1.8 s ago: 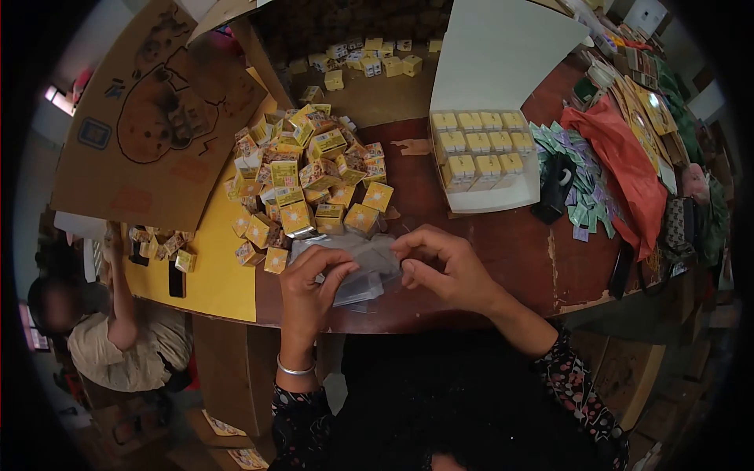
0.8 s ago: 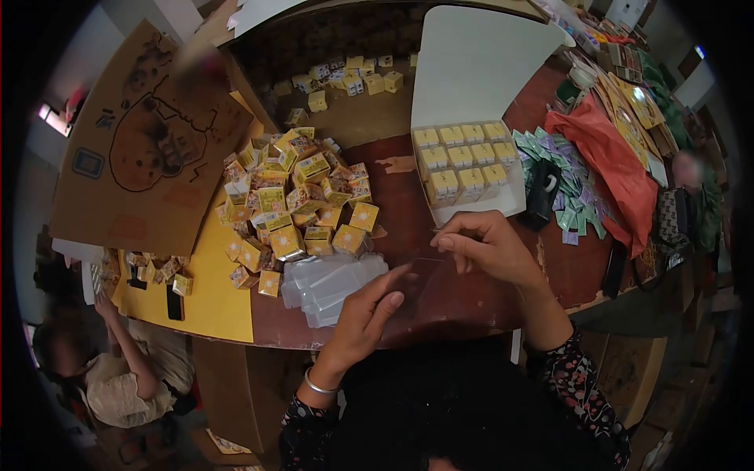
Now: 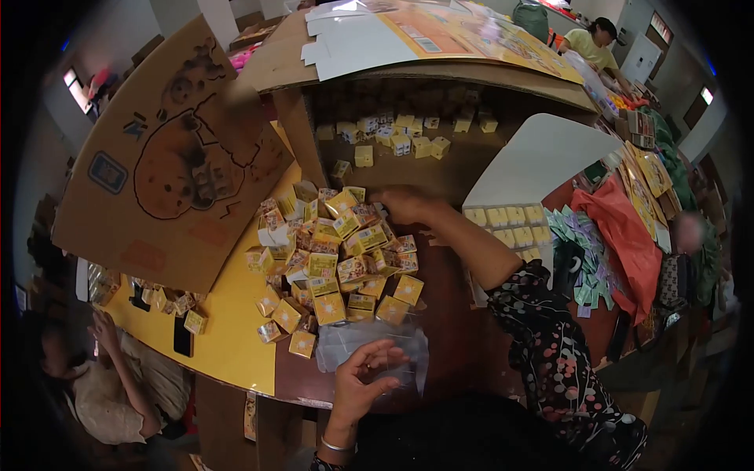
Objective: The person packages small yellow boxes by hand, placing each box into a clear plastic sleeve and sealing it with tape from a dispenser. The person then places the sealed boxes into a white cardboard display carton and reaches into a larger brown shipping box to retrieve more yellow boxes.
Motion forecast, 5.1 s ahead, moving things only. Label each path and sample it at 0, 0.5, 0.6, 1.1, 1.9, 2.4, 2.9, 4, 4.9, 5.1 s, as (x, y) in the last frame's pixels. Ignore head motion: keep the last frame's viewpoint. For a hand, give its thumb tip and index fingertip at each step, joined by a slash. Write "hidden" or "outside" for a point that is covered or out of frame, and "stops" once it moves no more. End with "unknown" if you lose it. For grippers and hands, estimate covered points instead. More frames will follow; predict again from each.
clear plastic sleeve box: (395, 363) (399, 373) (397, 375) (423, 358) (455, 356) (468, 355) (483, 355) (493, 367) (495, 391) (497, 387)
small yellow printed box: (369, 238) (368, 239) (370, 239) (462, 310) (474, 343) (466, 348) (484, 356) (494, 364) (497, 377) (500, 379)
left hand: (400, 383)/(389, 342) (405, 386)/(391, 345) (405, 389)/(387, 348) (430, 368)/(405, 335) (459, 375)/(433, 334) (465, 375)/(449, 334) (480, 376)/(476, 350) (487, 377)/(486, 338) (494, 387)/(484, 340) (501, 389)/(490, 341)
right hand: (392, 214)/(371, 200) (379, 250)/(369, 228) (382, 252)/(373, 228) (470, 338)/(488, 303) (479, 359)/(481, 328) (491, 366)/(484, 320) (500, 365)/(494, 339) (501, 352)/(504, 346) (495, 364)/(496, 355) (497, 355)/(498, 346)

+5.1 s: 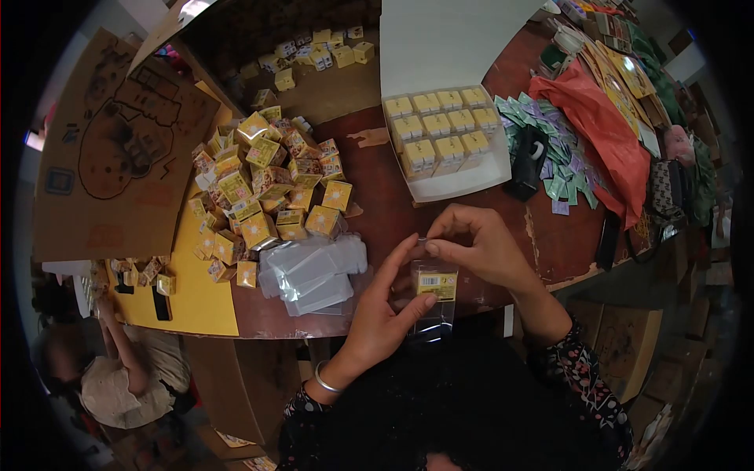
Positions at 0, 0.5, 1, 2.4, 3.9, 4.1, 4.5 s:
clear plastic sleeve box: (434, 294) (433, 301) (416, 266) (413, 239) (424, 215) (394, 218) (366, 240)
small yellow printed box: (436, 284) (436, 284) (417, 269) (416, 239) (441, 216) (402, 235) (368, 256)
left hand: (437, 297)/(415, 236) (430, 293)/(423, 254) (410, 281)/(397, 248) (413, 262)/(402, 239) (395, 274)/(281, 184) (411, 273)/(367, 200) (372, 282)/(349, 234)
right hand: (427, 253)/(430, 243) (437, 257)/(434, 258) (492, 230)/(480, 202) (535, 200)/(534, 200) (448, 246)/(453, 198) (416, 266)/(409, 223) (326, 109)/(321, 99)

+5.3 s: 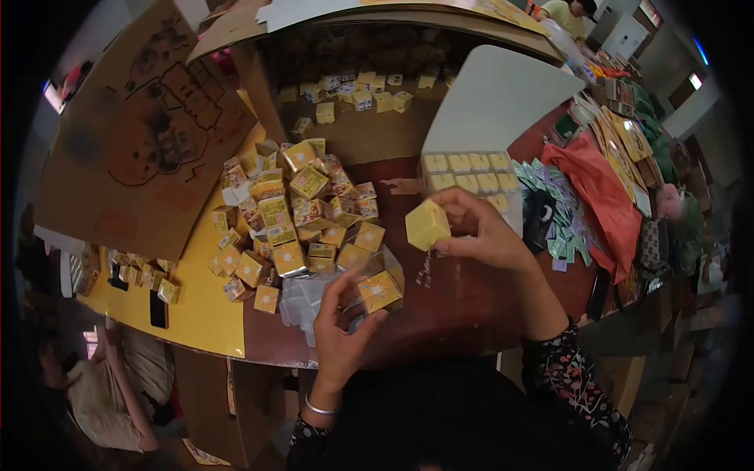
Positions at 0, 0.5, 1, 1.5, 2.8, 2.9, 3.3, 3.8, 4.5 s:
clear plastic sleeve box: (377, 284) (421, 285) (434, 298) (440, 315) (471, 315) (470, 315) (465, 316) (464, 314) (472, 308)
small yellow printed box: (378, 292) (422, 300) (428, 311) (441, 323) (471, 329) (469, 329) (465, 330) (461, 321) (473, 327)
pale yellow keychain cube: (428, 225) (490, 266) (511, 288) (516, 290) (479, 304) (478, 306) (474, 306) (489, 300) (472, 299)
left hand: (386, 313)/(354, 269) (424, 320)/(401, 276) (430, 329)/(418, 288) (441, 339)/(439, 298) (467, 334)/(456, 275) (464, 334)/(456, 279) (463, 334)/(455, 277) (460, 334)/(456, 280) (464, 326)/(453, 281)
right hand: (435, 243)/(427, 205) (493, 287)/(493, 243) (517, 295)/(513, 271) (521, 286)/(510, 271) (489, 301)/(481, 284) (490, 305)/(483, 284) (484, 309)/(478, 280) (499, 296)/(486, 281) (488, 320)/(484, 278)

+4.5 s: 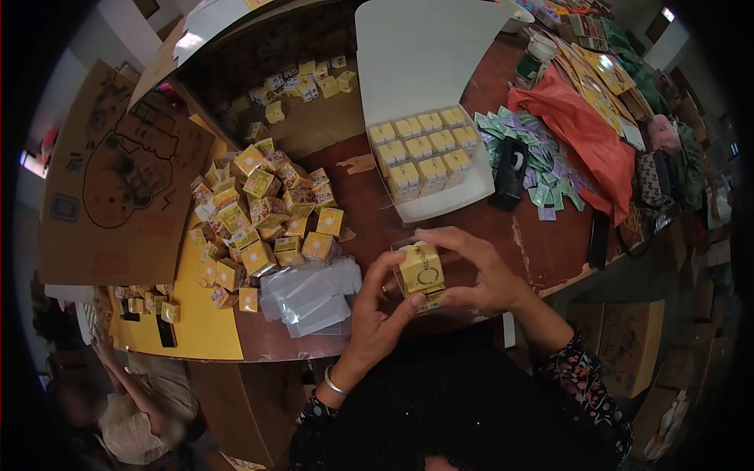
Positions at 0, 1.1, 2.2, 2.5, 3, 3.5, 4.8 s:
clear plastic sleeve box: (421, 278) (423, 297) (433, 309) (434, 296) (434, 285) (435, 284) (414, 261)
small yellow printed box: (425, 299) (426, 317) (431, 326) (433, 317) (438, 305) (439, 304) hidden
pale yellow keychain cube: (419, 268) (422, 285) (434, 300) (435, 287) (433, 275) (432, 274) (414, 257)
left hand: (420, 298)/(399, 251) (421, 301)/(405, 258) (427, 302)/(428, 278) (426, 296)/(422, 283) (428, 296)/(421, 282) (427, 292)/(419, 279) (418, 285)/(420, 275)
right hand: (438, 289)/(425, 243) (424, 271)/(428, 263) (442, 289)/(446, 284) (469, 272)/(464, 261) (516, 186)/(512, 191) (508, 201)/(509, 203) (436, 278)/(431, 271)

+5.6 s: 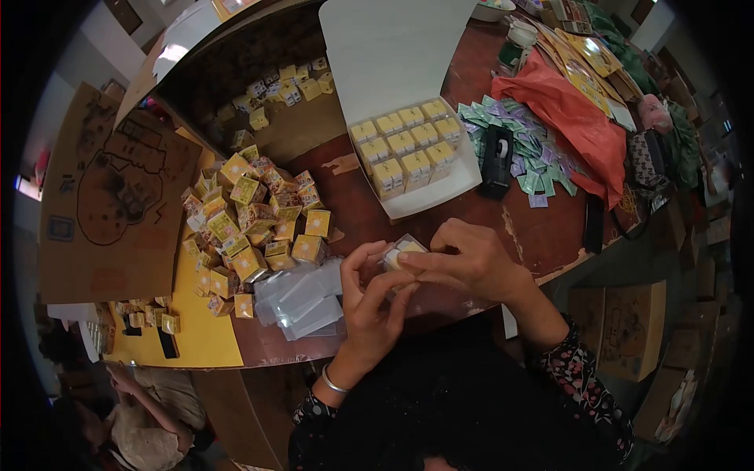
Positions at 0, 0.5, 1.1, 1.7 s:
clear plastic sleeve box: (404, 259) (414, 246) (474, 143) (460, 147)
pale yellow keychain cube: (405, 256) (429, 247) (467, 144) (459, 145)
left hand: (414, 286)/(406, 272) (434, 284)/(443, 270) (410, 265)/(407, 228) (305, 310)/(283, 279)
right hand: (426, 274)/(407, 253) (439, 247)/(432, 223) (490, 156)/(476, 125) (467, 162)/(458, 145)

